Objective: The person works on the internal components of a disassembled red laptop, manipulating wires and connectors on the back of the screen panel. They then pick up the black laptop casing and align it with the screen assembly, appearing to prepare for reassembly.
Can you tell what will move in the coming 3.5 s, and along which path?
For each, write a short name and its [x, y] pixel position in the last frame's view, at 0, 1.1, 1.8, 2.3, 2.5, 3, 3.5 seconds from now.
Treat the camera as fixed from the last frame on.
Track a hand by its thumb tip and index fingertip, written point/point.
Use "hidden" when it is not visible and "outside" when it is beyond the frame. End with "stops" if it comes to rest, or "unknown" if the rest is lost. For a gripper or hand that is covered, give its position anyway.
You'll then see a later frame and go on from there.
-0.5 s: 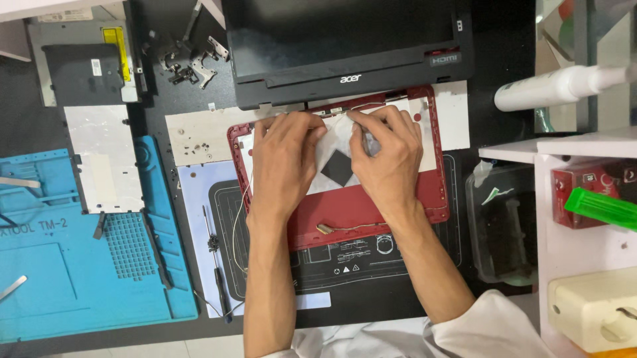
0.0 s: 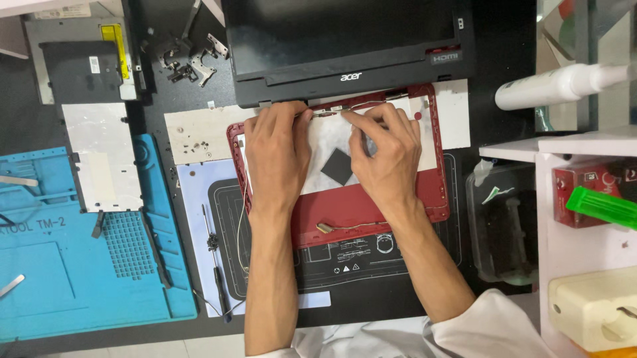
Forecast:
left hand: [307, 113]/[303, 111] [311, 125]/[314, 110] [316, 122]/[321, 115] [315, 126]/[324, 113] [313, 129]/[325, 113] [308, 135]/[323, 115] [303, 131]/[309, 118]

